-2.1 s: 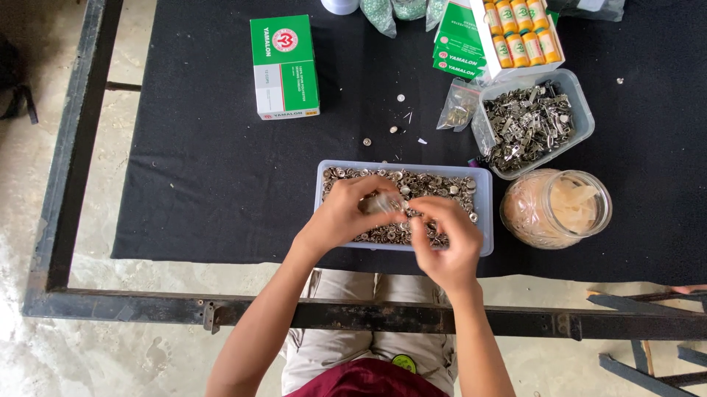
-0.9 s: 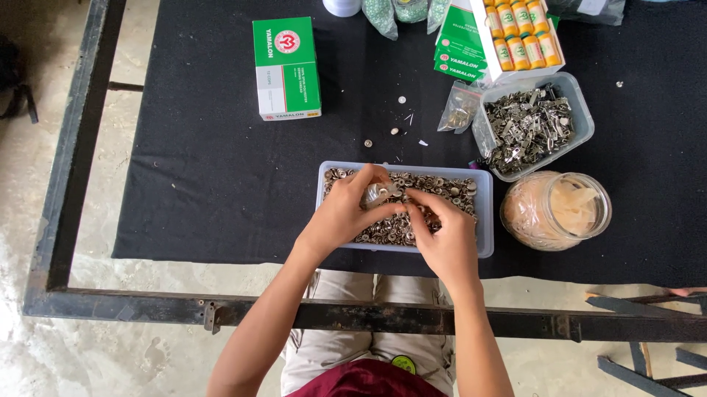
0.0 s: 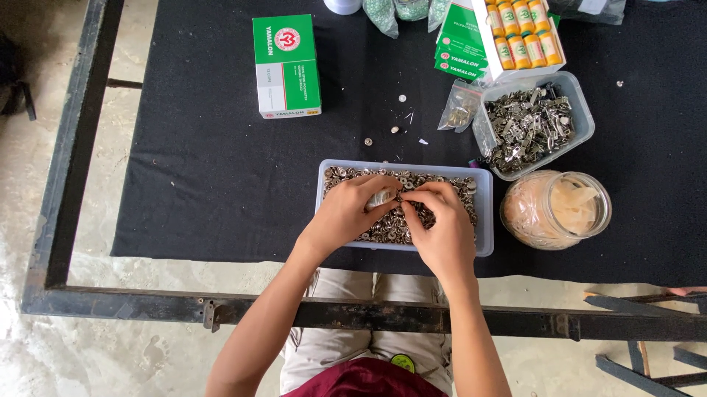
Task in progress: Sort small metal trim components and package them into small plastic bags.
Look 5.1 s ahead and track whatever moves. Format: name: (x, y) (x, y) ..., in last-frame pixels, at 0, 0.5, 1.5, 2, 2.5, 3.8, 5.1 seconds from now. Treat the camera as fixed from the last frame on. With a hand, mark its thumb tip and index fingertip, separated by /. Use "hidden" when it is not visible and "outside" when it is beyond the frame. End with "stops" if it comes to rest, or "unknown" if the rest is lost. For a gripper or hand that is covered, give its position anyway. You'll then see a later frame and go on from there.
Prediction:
small plastic bag filled with metal snaps: (381, 197) (378, 197) (381, 209) (388, 221) (375, 202) (376, 202) (384, 205)
left hand: (393, 205)/(401, 186) (393, 202)/(402, 186) (395, 214)/(400, 207) (392, 226)/(401, 218) (395, 203)/(403, 199) (403, 205)/(406, 195) (412, 235)/(404, 180)
right hand: (407, 205)/(404, 199) (407, 209)/(394, 201) (416, 212)/(414, 202) (419, 209)/(414, 201) (408, 212)/(407, 204) (406, 213)/(407, 208) (420, 206)/(423, 196)

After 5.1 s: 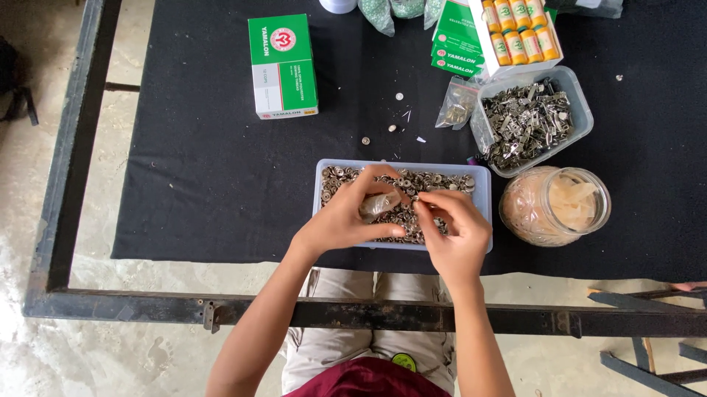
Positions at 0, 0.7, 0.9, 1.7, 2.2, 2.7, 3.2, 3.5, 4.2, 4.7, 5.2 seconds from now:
small plastic bag filled with metal snaps: (380, 204) (380, 210) (380, 209) (390, 201) (423, 97) (434, 84) stops
small clear zip bag: hidden hidden hidden hidden hidden hidden hidden hidden (565, 216) (599, 212) (405, 208)
left hand: (409, 235)/(401, 179) (401, 235)/(404, 173) (401, 234)/(403, 175) (397, 216)/(398, 194) (390, 194)/(394, 181) (396, 209)/(395, 187) (387, 195)/(389, 192) (392, 198)/(391, 192) (395, 199)/(399, 188) (394, 198)/(397, 186) (408, 232)/(405, 211)
right hand: (418, 205)/(420, 195) (407, 219)/(386, 198) (400, 213)/(396, 192) (404, 204)/(397, 190) (434, 89)/(433, 85) (473, 89)/(480, 82) (551, 187)/(560, 176) (564, 204)/(567, 189) (557, 186)/(556, 191) (612, 207)/(616, 188) (419, 198)/(414, 207)

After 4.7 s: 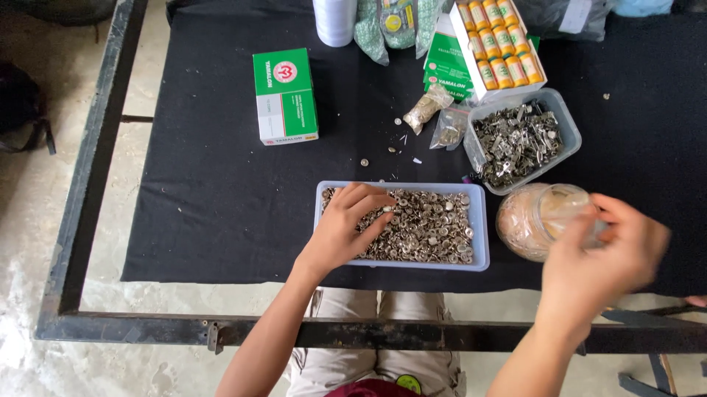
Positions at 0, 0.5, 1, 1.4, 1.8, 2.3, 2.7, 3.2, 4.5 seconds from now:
small clear zip bag: (585, 224) (402, 224) (394, 210) (394, 196) (400, 207) (418, 214) (416, 202) (404, 201) (401, 200)
left hand: (391, 215)/(394, 204) (405, 247)/(402, 228) (375, 191)/(379, 194) (398, 169)/(431, 172) (422, 206)/(421, 212) (429, 222)/(433, 195) (393, 189)/(398, 179) (418, 214)/(416, 171) (416, 209)/(409, 184)
right hand: (597, 218)/(598, 200) (415, 215)/(411, 223) (406, 230)/(405, 216) (399, 229)/(401, 217) (420, 220)/(428, 203) (446, 219)/(447, 218) (454, 213)/(450, 190) (441, 211)/(440, 196) (426, 214)/(424, 202)

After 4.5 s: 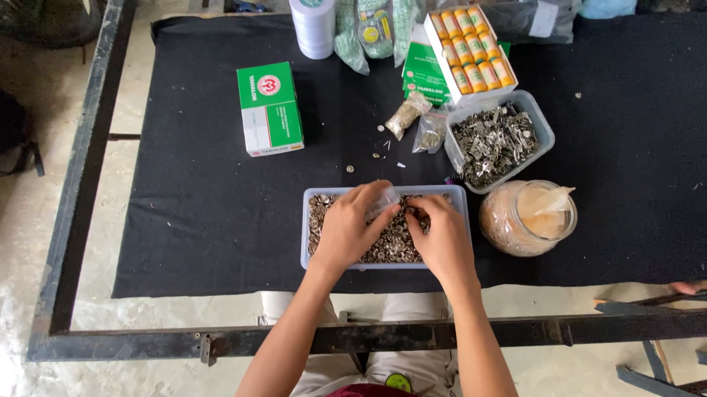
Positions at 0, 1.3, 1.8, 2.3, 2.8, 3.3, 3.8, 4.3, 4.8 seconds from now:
small clear zip bag: (384, 201) (388, 196) (395, 205) (375, 188) (392, 202) (390, 202) (393, 208) (384, 200) (384, 198)
left hand: (400, 209)/(391, 186) (390, 204)/(400, 187) (407, 221)/(404, 193) (378, 190)/(383, 175) (398, 206)/(401, 192) (398, 207)/(399, 191) (405, 223)/(400, 190) (399, 208)/(391, 185) (394, 205)/(394, 188)
right hand: (410, 214)/(409, 202) (411, 211)/(408, 204) (421, 204)/(417, 200) (407, 213)/(405, 203) (411, 215)/(404, 206) (411, 217)/(404, 210) (416, 213)/(410, 201) (415, 212)/(412, 203) (405, 220)/(403, 213)

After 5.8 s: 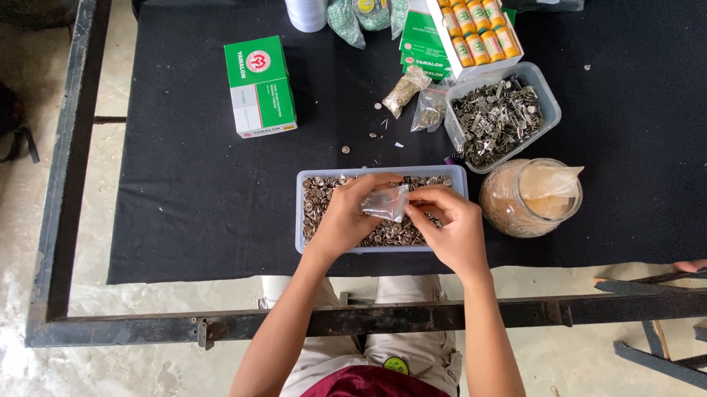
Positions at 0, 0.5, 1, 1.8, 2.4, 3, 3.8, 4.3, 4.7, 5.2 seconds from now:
small clear zip bag: (387, 203) (393, 196) (393, 198) (388, 187) (382, 183) (383, 196) (381, 193) (386, 205) (381, 204) (379, 203)
left hand: (390, 211)/(404, 179) (407, 212)/(403, 182) (408, 219)/(406, 183) (391, 193)/(394, 184) (382, 185)/(393, 173) (397, 214)/(394, 176) (380, 207)/(394, 174) (397, 219)/(405, 184) (387, 209)/(398, 185) (394, 207)/(400, 199)
right hand: (406, 209)/(404, 198) (416, 200)/(415, 193) (430, 195)/(414, 186) (412, 204)/(404, 189) (410, 202)/(405, 189) (398, 214)/(401, 190) (422, 198)/(413, 188) (413, 214)/(414, 204) (412, 202)/(410, 196) (412, 203)/(410, 194)

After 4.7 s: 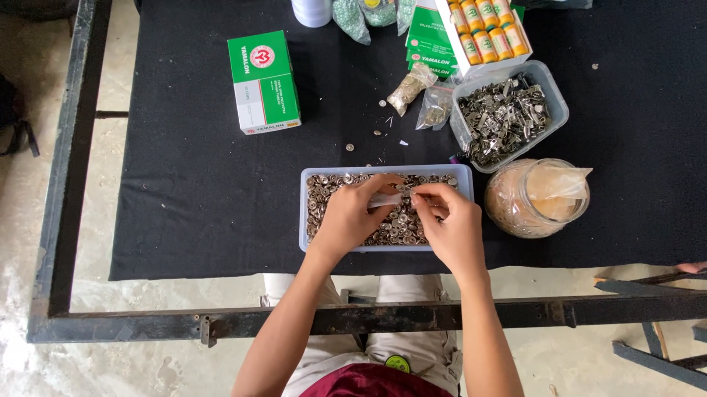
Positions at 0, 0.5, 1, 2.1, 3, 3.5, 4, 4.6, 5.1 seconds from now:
small clear zip bag: (384, 200) (382, 199) (385, 201) (394, 203) (392, 208) (377, 176) (386, 184) stops
left hand: (390, 205)/(401, 181) (398, 203)/(403, 195) (404, 209)/(406, 194) (407, 217)/(409, 185) (413, 220)/(415, 187) (386, 184)/(387, 163) (392, 188)/(403, 172) (390, 183)/(404, 171) (397, 194)/(400, 170)
right hand: (415, 198)/(414, 192) (415, 200)/(413, 190) (410, 210)/(408, 196) (409, 202)/(407, 197) (410, 203)/(411, 200) (408, 197)/(411, 177) (408, 199)/(405, 186) (406, 197)/(404, 192) (402, 195)/(407, 181)

